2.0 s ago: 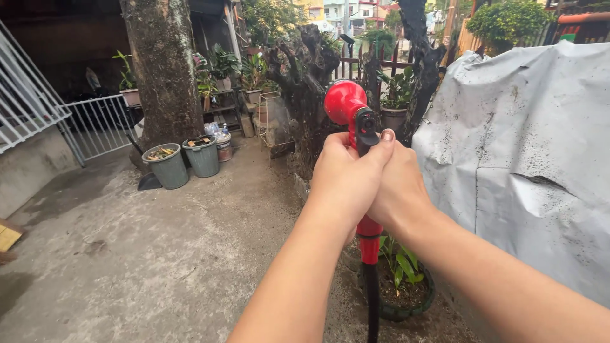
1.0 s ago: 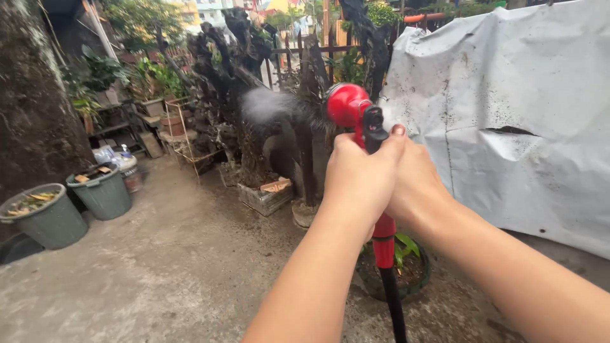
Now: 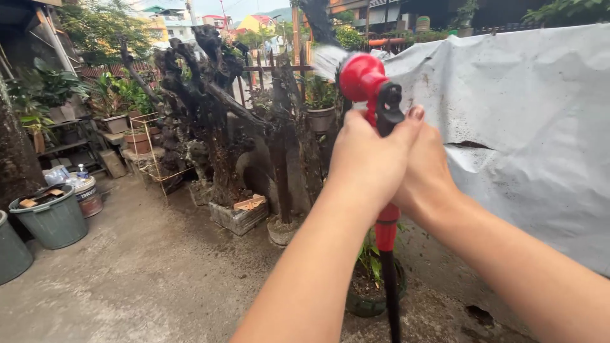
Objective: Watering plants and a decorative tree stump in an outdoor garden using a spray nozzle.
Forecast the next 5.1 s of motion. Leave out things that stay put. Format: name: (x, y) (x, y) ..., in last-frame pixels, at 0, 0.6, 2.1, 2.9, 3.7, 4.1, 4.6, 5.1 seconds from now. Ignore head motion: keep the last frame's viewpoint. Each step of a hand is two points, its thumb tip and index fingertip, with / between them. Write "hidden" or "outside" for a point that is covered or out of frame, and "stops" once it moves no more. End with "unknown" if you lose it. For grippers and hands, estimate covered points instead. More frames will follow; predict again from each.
red spray nozzle with black hose: (379, 98) (397, 166) (463, 35) (438, 109) (405, 215) (401, 243) (423, 312) outside
left hand: (421, 113)/(378, 125) (435, 172)/(406, 190) (526, 48)/(461, 66) (482, 118)/(441, 135) (438, 227)/(417, 235) (431, 254)/(415, 263) (452, 328)/(436, 332) outside
right hand: (373, 140)/(385, 146) (399, 207)/(416, 216) (443, 94)/(460, 97) (425, 153)/(433, 153) (403, 246)/(412, 254) (403, 278)/(412, 286) outside outside

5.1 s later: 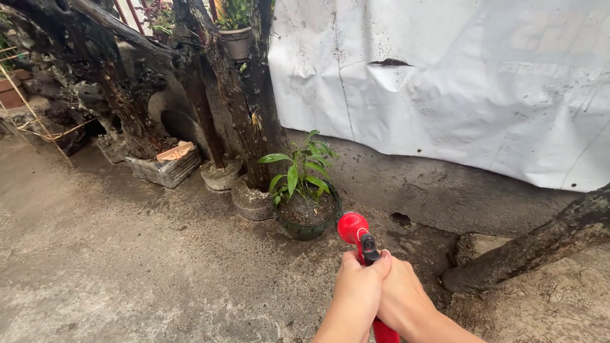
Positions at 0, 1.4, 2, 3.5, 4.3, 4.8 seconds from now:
red spray nozzle with black hose: (362, 241) (317, 192) (258, 124) (165, 6) outside outside
left hand: (386, 253)/(374, 259) (346, 199)/(327, 205) (287, 137)/(261, 141) (198, 12)/(168, 25) outside/(121, 15) outside
right hand: (360, 272)/(368, 280) (320, 224)/(325, 224) (260, 166)/(273, 164) (192, 53)/(203, 63) (129, 40)/(143, 39) (64, 31)/(79, 30)

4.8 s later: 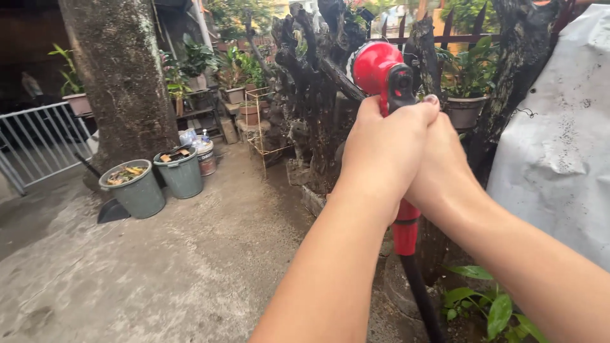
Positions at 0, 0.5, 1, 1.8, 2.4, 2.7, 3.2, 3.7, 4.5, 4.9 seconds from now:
red spray nozzle with black hose: (392, 88) (338, 88) (338, 71) (354, 20) (447, 3) outside outside outside outside (426, 8)
left hand: (431, 104)/(403, 108) (360, 111)/(349, 113) (361, 99)/(347, 95) (385, 29)/(357, 44) (487, 9)/(422, 24) outside/(465, 2) outside outside outside (458, 21)/(411, 21)
right hand: (377, 142)/(385, 139) (338, 139)/(347, 143) (339, 111)/(341, 126) (341, 79)/(356, 69) (482, 19)/(448, 53) (491, 32)/(485, 41) (539, 40)/(534, 41) outside/(562, 27) outside/(510, 28) (401, 60)/(410, 56)

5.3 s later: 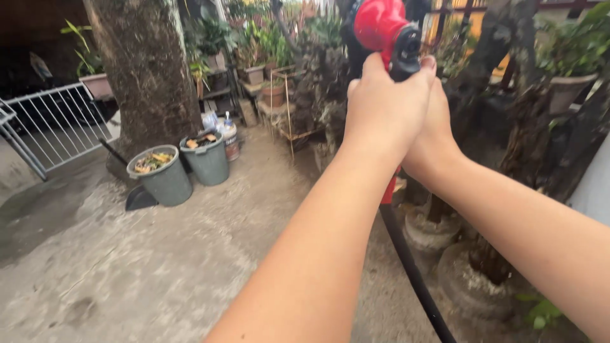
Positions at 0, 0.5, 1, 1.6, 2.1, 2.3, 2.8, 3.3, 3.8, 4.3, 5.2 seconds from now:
red spray nozzle with black hose: (394, 46) (377, 157) (471, 171) (389, 87) (379, 104) (371, 113) (368, 122) (364, 91) (345, 79) (342, 91) (331, 112)
left hand: (431, 61)/(384, 59) (410, 180)/(375, 166) (521, 208)/(468, 187) (419, 103)/(391, 105) (399, 116)/(379, 115) (390, 123)/(369, 120) (384, 127)/(370, 132) (375, 103)/(361, 98) (357, 87)/(345, 91) (353, 96)/(344, 104) (331, 114)/(329, 127)
right hand: (373, 98)/(379, 90) (369, 204)/(382, 202) (456, 214)/(466, 216) (373, 122)/(382, 114) (364, 139)/(371, 135) (366, 143)/(372, 144) (364, 153)/(371, 151) (359, 123)/(360, 126) (337, 114)/(350, 111) (332, 122)/(344, 122) (321, 136)/(331, 143)

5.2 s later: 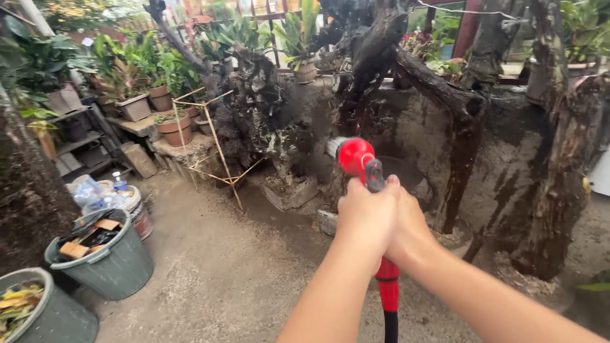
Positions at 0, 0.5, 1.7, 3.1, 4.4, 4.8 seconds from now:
red spray nozzle with black hose: (367, 170) (334, 148) (310, 144) (280, 105) (243, 55) (240, 57)
left hand: (394, 179)/(372, 192) (361, 156)/(329, 164) (330, 146)/(314, 160) (300, 105)/(294, 112) (257, 55)/(256, 66) (252, 56)/(257, 69)
right hand: (361, 208)/(374, 212) (341, 180)/(349, 189) (314, 181)/(326, 182) (281, 133)/(285, 136) (242, 80)/(252, 85) (240, 85)/(248, 89)

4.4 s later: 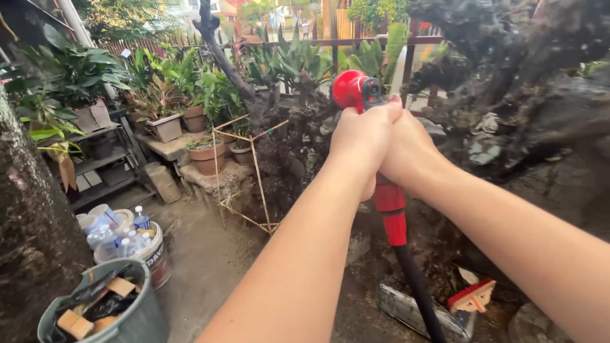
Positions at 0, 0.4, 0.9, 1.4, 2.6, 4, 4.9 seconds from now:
red spray nozzle with black hose: (362, 97) (350, 97) (370, 100) (447, 47) (453, 48) (359, 28) (367, 35)
left hand: (396, 103)/(373, 112) (379, 100)/(367, 114) (396, 104)/(379, 119) (486, 44)/(442, 68) (493, 55)/(461, 74) (392, 31)/(368, 52) (402, 40)/(373, 60)
right hand: (356, 133)/(365, 140) (346, 139)/(354, 142) (367, 140)/(372, 143) (439, 94)/(453, 100) (439, 94)/(443, 101) (353, 69)/(359, 78) (363, 80)/(369, 81)

